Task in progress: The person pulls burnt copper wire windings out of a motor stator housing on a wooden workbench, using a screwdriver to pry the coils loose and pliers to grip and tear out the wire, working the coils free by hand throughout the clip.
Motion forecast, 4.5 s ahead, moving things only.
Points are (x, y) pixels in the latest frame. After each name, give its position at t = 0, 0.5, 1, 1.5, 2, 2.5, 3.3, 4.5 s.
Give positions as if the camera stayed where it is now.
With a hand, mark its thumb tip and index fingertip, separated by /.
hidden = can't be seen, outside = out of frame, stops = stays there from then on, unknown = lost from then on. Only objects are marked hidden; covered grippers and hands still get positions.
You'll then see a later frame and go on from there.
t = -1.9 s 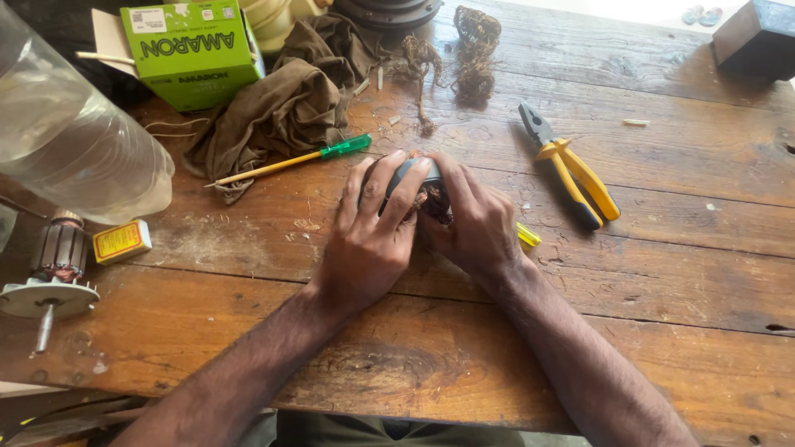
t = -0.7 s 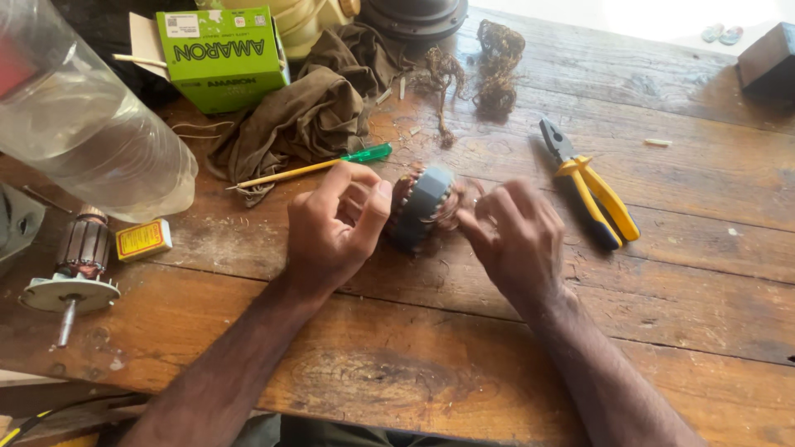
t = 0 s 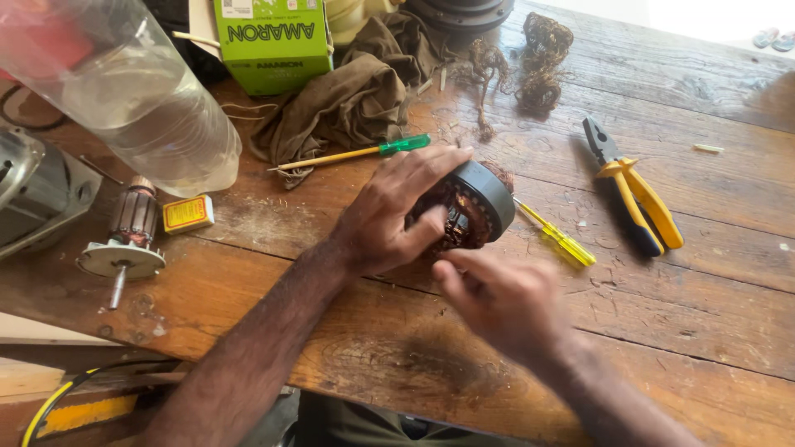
grey motor stator with copper windings: (470, 209) (464, 203) (468, 199) (459, 197) (465, 194) (464, 193) (474, 194) (458, 200)
left hand: (439, 211)/(461, 149) (448, 233)/(450, 157) (446, 230)/(455, 155) (445, 207)/(443, 146) (452, 216)/(451, 150) (463, 214)/(452, 152) (469, 212)/(464, 148) (469, 216)/(457, 156)
right hand: (451, 277)/(458, 262) (456, 256)/(475, 207) (450, 259)/(462, 215) (446, 260)/(462, 212) (459, 233)/(449, 218) (466, 233)/(455, 224) (469, 233)/(462, 234) (460, 256)/(468, 233)

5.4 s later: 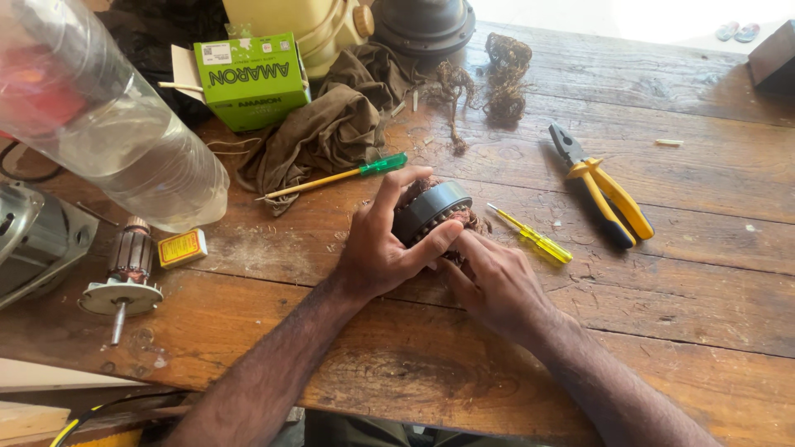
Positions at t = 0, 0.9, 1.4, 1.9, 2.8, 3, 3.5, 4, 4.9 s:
left hand: (454, 227)/(428, 170) (416, 219)/(418, 169) (412, 217)/(420, 174) (416, 224)/(422, 180) (410, 227)/(421, 182) (414, 227)/(423, 186) stops
right hand: (439, 264)/(444, 242) (445, 251)/(445, 250) (450, 250)/(451, 247) (439, 277)/(449, 254) (434, 309)/(432, 284) (475, 257)/(474, 247) (431, 276)/(435, 248) (448, 277)/(458, 258) (479, 239)/(477, 234)

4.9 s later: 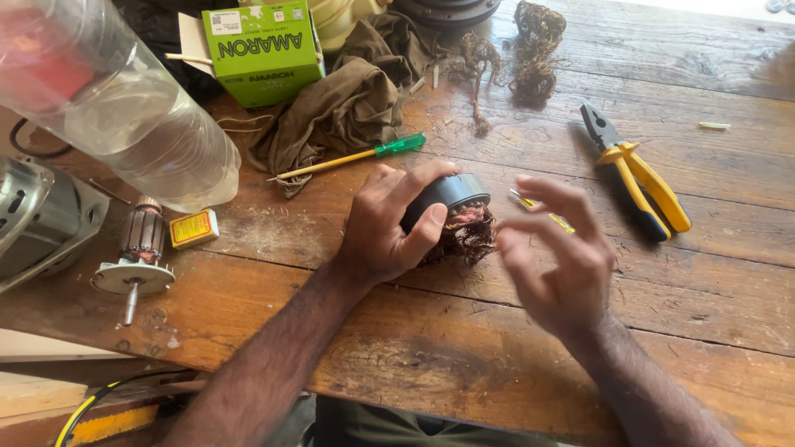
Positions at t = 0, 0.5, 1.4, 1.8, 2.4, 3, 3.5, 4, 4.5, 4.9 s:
grey motor stator with copper windings: (452, 207) (449, 210) (445, 204) (449, 208) (453, 203) (453, 213) (452, 216) (453, 217) (449, 225) (456, 212)
yellow tester screwdriver: (559, 221) (559, 221) (558, 222) (576, 207) (544, 224) (530, 233) (526, 243) (531, 205) (506, 198) (558, 199)
left hand: (439, 211)/(446, 167) (405, 165)/(399, 173) (447, 211)/(450, 164) (443, 208)/(454, 165) (459, 254)/(438, 229) (458, 264)/(447, 240) (459, 261)/(448, 248) (452, 284)/(451, 260) (446, 296)/(436, 274) (450, 286)/(450, 267)
right hand: (504, 230)/(502, 224) (489, 225)/(492, 194) (550, 253)/(567, 245) (574, 224)/(586, 212) (540, 228)/(547, 207) (521, 237)/(529, 217) (518, 246)/(526, 227) (491, 244)/(496, 205) (469, 262)/(483, 182) (509, 223)/(531, 172)

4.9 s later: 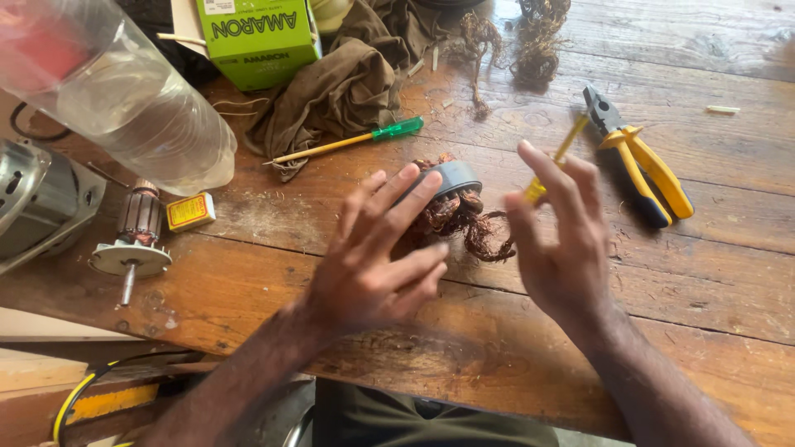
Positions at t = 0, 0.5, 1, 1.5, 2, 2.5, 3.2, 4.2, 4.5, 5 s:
grey motor stator with copper windings: (447, 194) (442, 196) (442, 192) (443, 196) (439, 196) (432, 199) (429, 197) (427, 192) stops
yellow tester screwdriver: (547, 176) (569, 231) (488, 243) (477, 245) (469, 249) (455, 256) (458, 252) (460, 253) (469, 252) (476, 248)
left hand: (440, 268)/(440, 249) (463, 245)/(470, 188) (460, 246)/(466, 188) (457, 246)/(465, 193) (451, 244)/(463, 195) (437, 256)/(455, 197) (435, 251)/(453, 196) (430, 236)/(454, 188) (430, 229)/(451, 185) (433, 259)/(447, 186)
right hand: (501, 205)/(523, 152) (572, 234)/(571, 224) (491, 251)/(494, 234) (479, 265)/(481, 243) (467, 263)/(473, 249) (459, 269)/(454, 252) (458, 263)/(453, 243) (475, 274)/(467, 241) (483, 272)/(481, 261) (466, 229)/(468, 254)

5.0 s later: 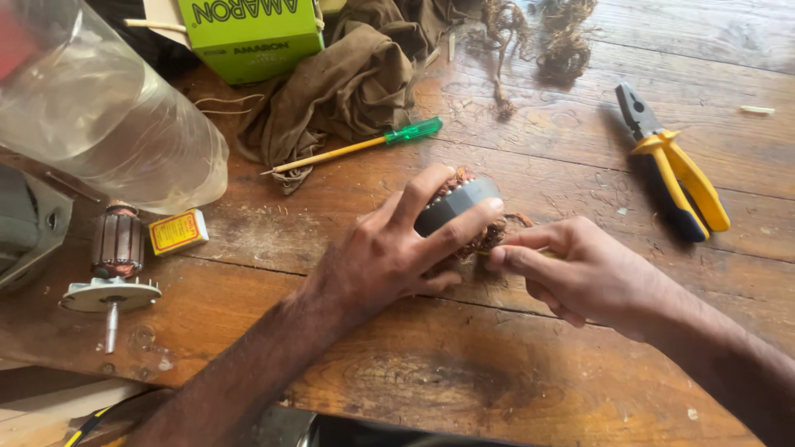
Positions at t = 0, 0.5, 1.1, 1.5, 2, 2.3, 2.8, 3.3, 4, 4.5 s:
grey motor stator with copper windings: (461, 212) (452, 215) (458, 217) (449, 207) (439, 191) (423, 189) (429, 207) (431, 191) (464, 220) (457, 213)
yellow tester screwdriver: (507, 268) (520, 266) (507, 268) (482, 251) (484, 239) (477, 244) (484, 262) (493, 244) (518, 247) (538, 250)
left hand: (464, 285)/(491, 212) (458, 274)/(482, 207) (468, 269)/(490, 215) (462, 251)/(477, 191) (456, 249)/(438, 141) (444, 244)/(409, 129) (450, 276)/(417, 151) (460, 252)/(405, 136) (478, 277)/(495, 221) (467, 255)/(488, 198)
right hand: (502, 253)/(500, 277) (493, 270)/(503, 275) (499, 287)/(496, 271) (496, 255)/(492, 270) (501, 246)/(492, 267) (499, 251)/(478, 256) (498, 270)/(482, 260) (517, 243)/(519, 273) (475, 283)/(481, 262) (499, 244)/(493, 233)

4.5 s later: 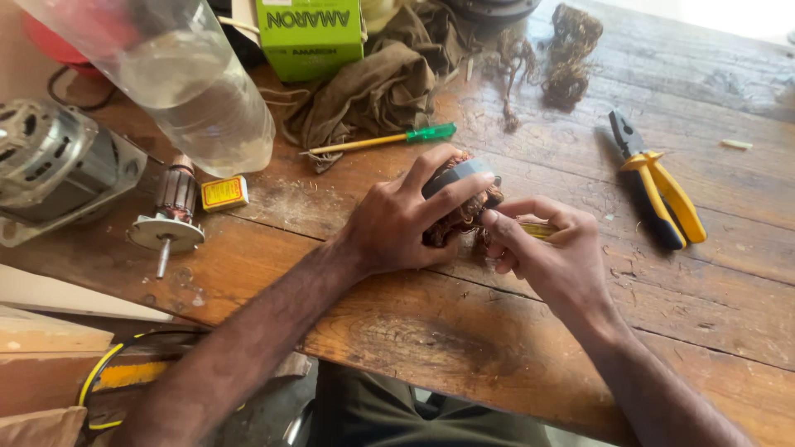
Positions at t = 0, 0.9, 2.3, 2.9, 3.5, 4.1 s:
grey motor stator with copper windings: (458, 192) (461, 177) (464, 174) (459, 176) (461, 180) (456, 182)
yellow tester screwdriver: (524, 228) (539, 246) (515, 256) (599, 196) (543, 207) (543, 207)
yellow and black pliers: (650, 175) (650, 175) (650, 175) (650, 175) (648, 176) (731, 243)
left hand: (465, 234)/(484, 176) (449, 199)/(475, 143) (452, 203)/(447, 200) (442, 203)/(441, 192) (446, 218)/(469, 148) (452, 234)/(465, 127)
right hand: (492, 224)/(489, 218) (537, 251)/(548, 241) (507, 254)/(514, 248) (590, 199)/(602, 194) (637, 209)/(681, 213) (661, 288)/(649, 310)

